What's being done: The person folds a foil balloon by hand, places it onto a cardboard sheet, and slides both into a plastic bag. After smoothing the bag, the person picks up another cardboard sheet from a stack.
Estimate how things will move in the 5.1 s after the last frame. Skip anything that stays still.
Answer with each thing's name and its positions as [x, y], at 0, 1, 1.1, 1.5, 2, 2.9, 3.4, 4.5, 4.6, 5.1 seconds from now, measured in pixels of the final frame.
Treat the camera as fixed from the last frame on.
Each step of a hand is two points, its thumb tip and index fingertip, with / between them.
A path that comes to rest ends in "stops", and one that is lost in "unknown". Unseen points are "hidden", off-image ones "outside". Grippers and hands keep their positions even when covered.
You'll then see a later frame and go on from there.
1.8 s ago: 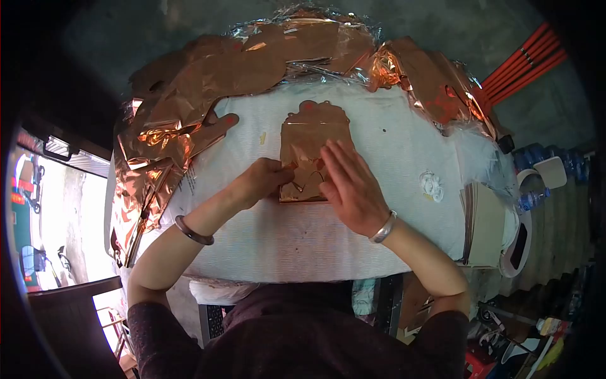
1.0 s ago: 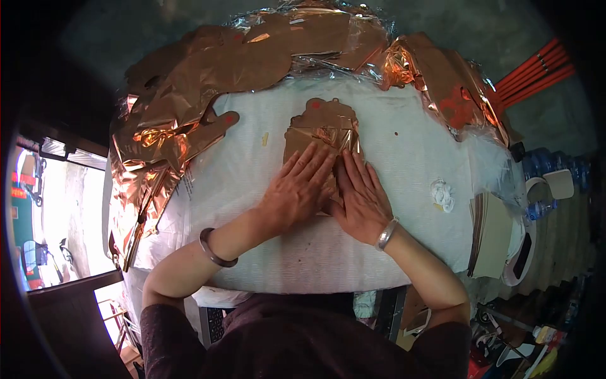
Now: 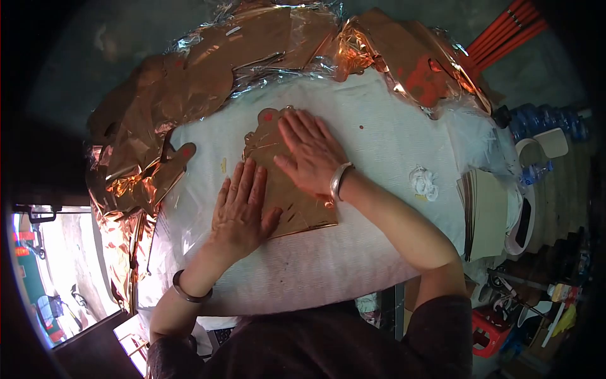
copper foil balloon: [291, 174] [291, 217] [289, 228] [290, 232] [286, 234] [282, 232] [278, 231] stops
right hand: [278, 156]/[285, 118] [319, 225]/[328, 222] [321, 228]/[330, 222] [321, 209]/[329, 208] [324, 199]/[331, 203] [301, 203]/[323, 201] [308, 211]/[317, 208] [305, 197]/[306, 192] [302, 197]/[304, 192] [296, 195]/[294, 189]

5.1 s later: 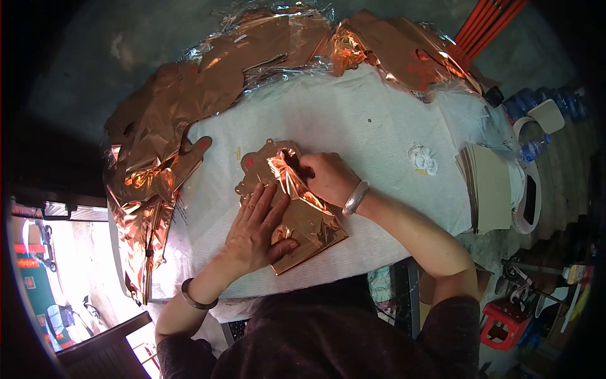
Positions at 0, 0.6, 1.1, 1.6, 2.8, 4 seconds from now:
copper foil balloon: [290, 207] [289, 205] [289, 205] [291, 202] [284, 202] [279, 201]
right hand: [304, 175]/[302, 171] [329, 201]/[311, 192] [333, 207]/[315, 193] [334, 202]/[318, 191] [316, 235]/[315, 188] [317, 251]/[310, 199]

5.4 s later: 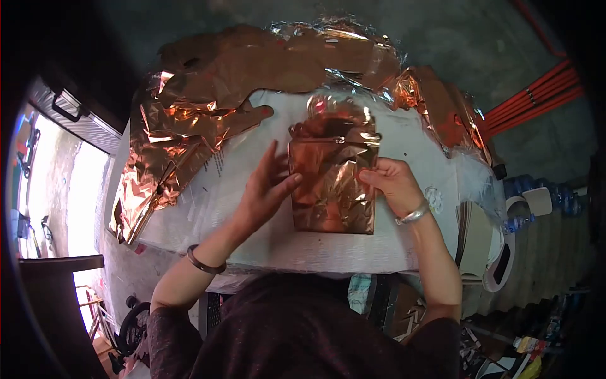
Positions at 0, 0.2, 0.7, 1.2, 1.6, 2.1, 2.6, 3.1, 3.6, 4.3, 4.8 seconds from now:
copper foil balloon: [333, 171] [356, 153] [328, 241] [330, 235] [331, 224] [329, 224] [332, 224] [331, 225] [329, 243] [330, 238] [329, 244]
left hand: [301, 176]/[282, 138] [306, 159]/[307, 142] [292, 258]/[302, 249] [296, 263]/[303, 253] [309, 239]/[306, 234] [313, 238]/[307, 236] [310, 236]/[307, 232] [310, 237]/[308, 231] [300, 268]/[307, 252] [296, 267]/[305, 254] [301, 269]/[306, 257]
right hand: [358, 174]/[358, 176] [387, 167]/[385, 164] [358, 260]/[352, 252] [356, 265]/[358, 256] [355, 248]/[362, 237] [321, 273]/[342, 236] [351, 263]/[371, 230] [353, 257]/[369, 232] [358, 268]/[359, 260] [359, 267]/[364, 258] [360, 272]/[367, 263]

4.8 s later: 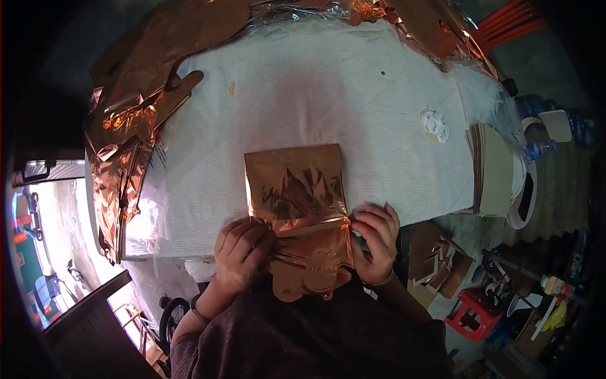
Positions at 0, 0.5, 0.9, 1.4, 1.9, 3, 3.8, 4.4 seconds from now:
copper foil balloon: [299, 210] [299, 212] [300, 212] [300, 203] [298, 189] [295, 186] stops
left hand: [273, 247]/[272, 234] [270, 249]/[273, 237] [269, 247]/[273, 234] [266, 246]/[271, 232] [269, 228]/[263, 219] [268, 225]/[264, 214] [271, 223]/[259, 207] [271, 219]/[254, 190]
right hand: [349, 236]/[354, 225] [352, 234]/[351, 221] [351, 236]/[347, 226] [356, 233]/[349, 225] [343, 223]/[352, 218] [350, 217]/[352, 212] [347, 212]/[351, 206] [344, 204]/[349, 201]

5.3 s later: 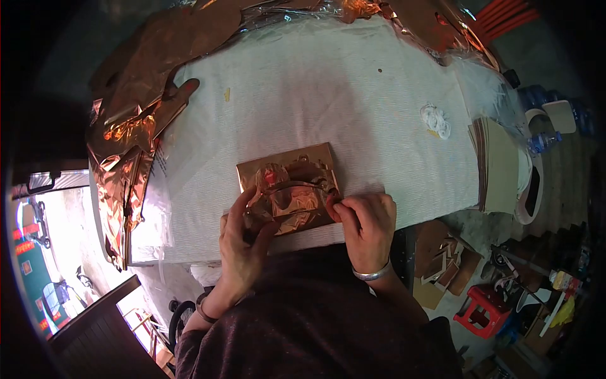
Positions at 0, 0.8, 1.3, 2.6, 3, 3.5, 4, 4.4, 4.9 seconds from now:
copper foil balloon: [289, 190] [288, 190] [288, 192] [289, 192] [288, 194] [270, 207] [302, 219] [260, 227] [260, 208]
left hand: [273, 227]/[248, 189] [274, 226]/[253, 187] [263, 222]/[246, 186] [274, 264]/[259, 224] [274, 243]/[271, 222] [289, 236]/[294, 221] [214, 267]/[197, 223] [244, 251]/[261, 228] [248, 227]/[260, 212]
right hand: [343, 206]/[346, 203] [326, 232]/[328, 201] [313, 248]/[324, 197] [313, 244]/[325, 194] [325, 232]/[323, 193] [328, 218]/[320, 203] [355, 241]/[353, 247] [318, 233]/[305, 237] [315, 226]/[312, 220]

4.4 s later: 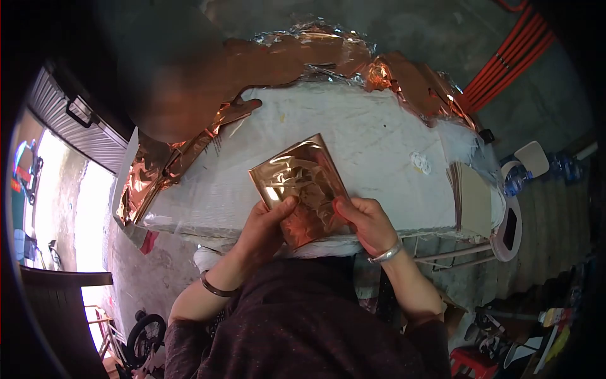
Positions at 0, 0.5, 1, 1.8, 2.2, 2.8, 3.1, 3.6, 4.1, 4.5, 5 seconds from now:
copper foil balloon: [301, 189] [299, 185] [320, 185] [326, 194] [316, 195] [315, 197] [315, 195] [308, 195] stops
cardboard sheet: [475, 197] [475, 197] [475, 197] [475, 197] [475, 197] [475, 197] [475, 197] [475, 197] [475, 197] [475, 197] [475, 212]
left hand: [290, 197]/[301, 190] [289, 193]/[296, 190] [307, 190]/[315, 185] [321, 207]/[325, 204] [310, 207]/[314, 206] [307, 209]/[309, 212] [304, 205]/[309, 209] [298, 204]/[301, 204] stops
right hand: [339, 203]/[328, 209] [334, 207]/[330, 207] [366, 203]/[354, 196] [365, 211]/[362, 206] [462, 221]/[471, 216] [478, 206]/[488, 213] [478, 211]/[489, 217] [478, 212]/[491, 219] [482, 216]/[488, 236] [486, 227]/[490, 232] [483, 243]/[485, 246]

